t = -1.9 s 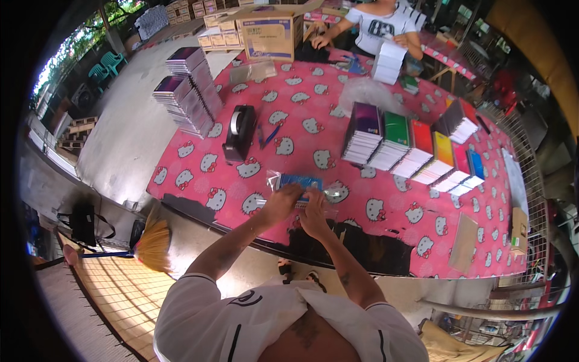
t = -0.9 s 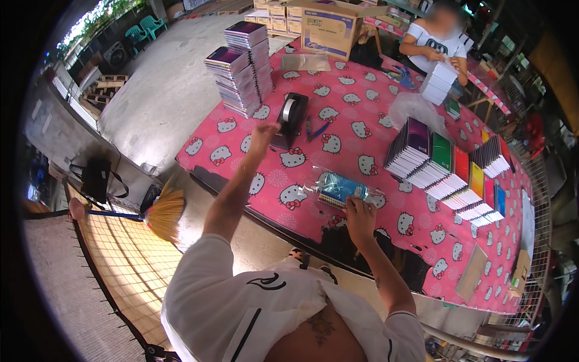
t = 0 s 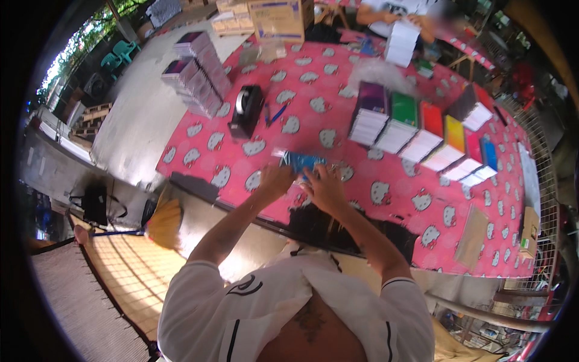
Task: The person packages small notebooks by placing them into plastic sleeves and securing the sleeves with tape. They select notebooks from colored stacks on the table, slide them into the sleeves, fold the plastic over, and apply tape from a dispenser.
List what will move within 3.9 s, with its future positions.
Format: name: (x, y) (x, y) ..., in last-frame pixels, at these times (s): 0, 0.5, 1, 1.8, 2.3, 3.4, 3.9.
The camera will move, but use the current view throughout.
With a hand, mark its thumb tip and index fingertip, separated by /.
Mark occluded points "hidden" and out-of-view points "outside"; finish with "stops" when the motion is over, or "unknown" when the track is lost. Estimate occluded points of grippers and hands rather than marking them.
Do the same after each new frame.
plastic-wrapped notebook bundle: (302, 167) (313, 169) (305, 168) (303, 168) (315, 172) (312, 164) (312, 173)
left hand: (298, 176)/(287, 174) (293, 167)/(297, 157) (238, 120)/(239, 120) (297, 155)/(303, 151) (321, 159)/(324, 156) (308, 163)/(317, 146) (307, 170)/(316, 155)
right hand: (303, 188)/(307, 173) (346, 143)/(330, 163) (306, 178)/(310, 164) (303, 170)/(309, 152) (318, 191)/(319, 169) (324, 153)/(331, 144) (318, 175)/(318, 163)

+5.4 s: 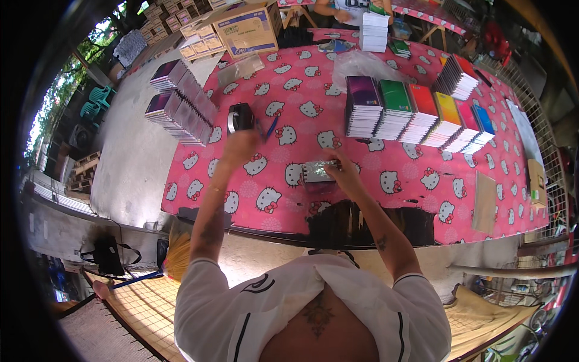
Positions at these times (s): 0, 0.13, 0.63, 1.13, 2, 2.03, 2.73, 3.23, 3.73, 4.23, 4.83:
plastic-wrapped notebook bundle: (318, 176) (318, 177) (323, 176) (330, 175) (322, 189) (319, 191) (326, 184) (331, 186) (331, 184) (333, 182) (328, 183)
left hand: (258, 139)/(256, 140) (309, 166)/(307, 156) (322, 154)/(319, 143) (307, 188)/(298, 171) (223, 151)/(225, 150) (222, 153)/(223, 153) (309, 170)/(315, 167) (337, 166)/(335, 140) (326, 183)/(327, 167) (331, 172)/(331, 165) (250, 138)/(241, 135)
right hand: (325, 167)/(325, 151) (323, 168)/(323, 150) (335, 165)/(338, 154) (335, 182)/(330, 171) (312, 182)/(313, 175) (311, 183)/(313, 176) (339, 183)/(347, 163) (330, 197)/(328, 179) (336, 185)/(334, 164) (334, 182)/(335, 161) (335, 176)/(336, 160)

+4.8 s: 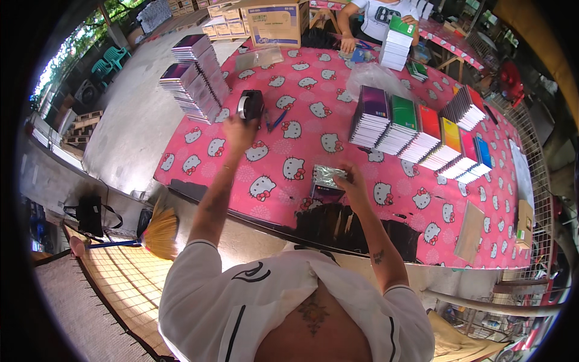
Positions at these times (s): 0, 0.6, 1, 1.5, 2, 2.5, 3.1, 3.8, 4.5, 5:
plastic-wrapped notebook bundle: (327, 182) (331, 183) (323, 182) (283, 130) (183, 67) (185, 68) (173, 65) stops
clear plastic sheets: (470, 233) (470, 233) (470, 233) (470, 233) (470, 233) (470, 233) (463, 230) (388, 199) (140, 123) (328, 210)
left hand: (260, 125)/(252, 119) (248, 130)/(248, 129) (326, 169)/(326, 164) (266, 154)/(258, 132) (170, 61)/(171, 75) (165, 68)/(170, 75) (287, 122)/(281, 106) (359, 193)/(357, 187) (186, 155)/(186, 154) (304, 211)/(304, 200)
right hand: (335, 177)/(338, 163) (338, 178)/(343, 164) (333, 178)/(345, 157) (365, 197)/(334, 149) (391, 305)/(230, 301) (406, 325)/(351, 310) (469, 243)/(477, 246) (408, 227)/(408, 218) (376, 210)/(372, 206) (373, 202)/(349, 199)

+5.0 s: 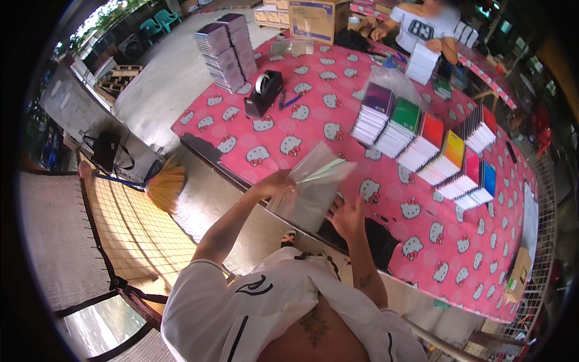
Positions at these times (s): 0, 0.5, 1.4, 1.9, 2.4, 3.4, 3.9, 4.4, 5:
clear plastic sheets: (310, 187) (310, 186) (307, 170) (297, 164) (288, 149) (295, 152) (294, 153) (298, 151) (306, 156)
blue-handled pliers: (289, 101) (289, 101) (289, 101) (289, 101) (289, 101) (280, 124) (271, 129) (255, 148) (258, 147)
left hand: (291, 184)/(295, 176) (325, 213)/(323, 199) (289, 141)/(286, 145) (257, 155)/(256, 162) (265, 186)/(264, 189) (272, 126)/(276, 125) (263, 119)/(267, 120) (247, 151)/(245, 144) (399, 189)/(409, 178)
right hand: (358, 195)/(336, 186) (331, 204)/(327, 200) (348, 202)/(344, 208) (345, 158)/(345, 161) (308, 126)/(312, 114) (291, 171)/(318, 154) (288, 169)/(316, 151) (292, 168)/(322, 151) (477, 201)/(492, 190)

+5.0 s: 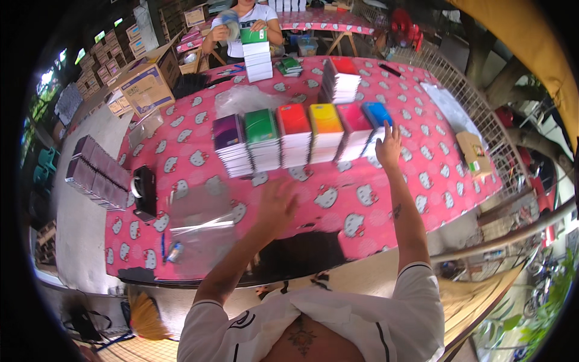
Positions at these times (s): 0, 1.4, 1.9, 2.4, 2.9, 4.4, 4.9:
blue spiral notebook: (378, 115) (389, 127) (352, 203) (352, 203) (352, 203) hidden hidden
yellow spiral notebook: (325, 119) (371, 145) (397, 208) (397, 208) (397, 208) hidden hidden
red spiral notebook: (293, 119) (293, 119) (296, 119) (335, 213) (348, 219) hidden hidden
green spiral notebook: (260, 126) (260, 126) (260, 126) (314, 184) (338, 218) hidden hidden
pink spiral notebook: (354, 118) (354, 118) (354, 118) (354, 118) (352, 131) hidden hidden
red spiral notebook: hidden hidden hidden (296, 121) (296, 121) (347, 211) (351, 217)
purple spiral notebook: (228, 131) (228, 131) (228, 131) (228, 131) (228, 131) (231, 127) (336, 212)
left hand: (295, 198)/(294, 182) (336, 137)/(333, 130) (286, 151)/(280, 137) (323, 220)/(325, 201) (321, 148)/(324, 132) (238, 145)/(240, 133) (336, 223)/(329, 209)
right hand: (380, 140)/(386, 121) (392, 144)/(392, 137) (328, 168)/(328, 148) (344, 228)/(337, 214) (359, 158)/(353, 148) (341, 210)/(351, 192) (355, 201)/(357, 199)

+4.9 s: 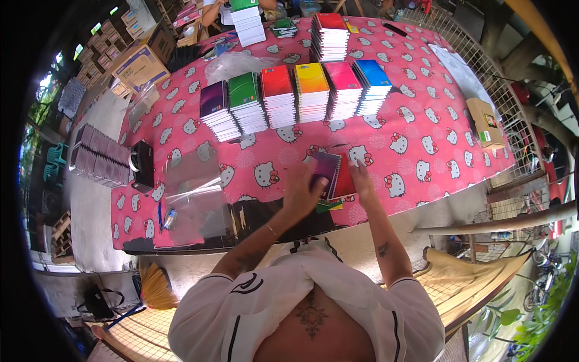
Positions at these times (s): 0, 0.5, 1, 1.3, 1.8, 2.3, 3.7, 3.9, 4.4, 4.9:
purple spiral notebook: (324, 174) (325, 188) hidden hidden hidden hidden hidden hidden hidden hidden
stack of assorted notebooks: hidden hidden (316, 188) (316, 187) (307, 189) (316, 189) (198, 190) (197, 191) (191, 190) (191, 190)
left hand: (324, 185)/(318, 171) (305, 215)/(308, 192) (319, 205)/(304, 171) (320, 203)/(299, 168) (314, 205)/(294, 174) (325, 203)/(305, 160) (201, 183)/(192, 190) (189, 184)/(189, 191) (193, 227)/(190, 222) (177, 194)/(177, 193)
right hand: (348, 163)/(353, 160) (336, 184)/(332, 181) (322, 200)/(329, 157) (312, 199)/(324, 158) (304, 204)/(313, 172) (308, 204)/(312, 175) (231, 203)/(228, 171) (220, 187)/(227, 183) (228, 218)/(226, 215) (224, 182)/(226, 181)

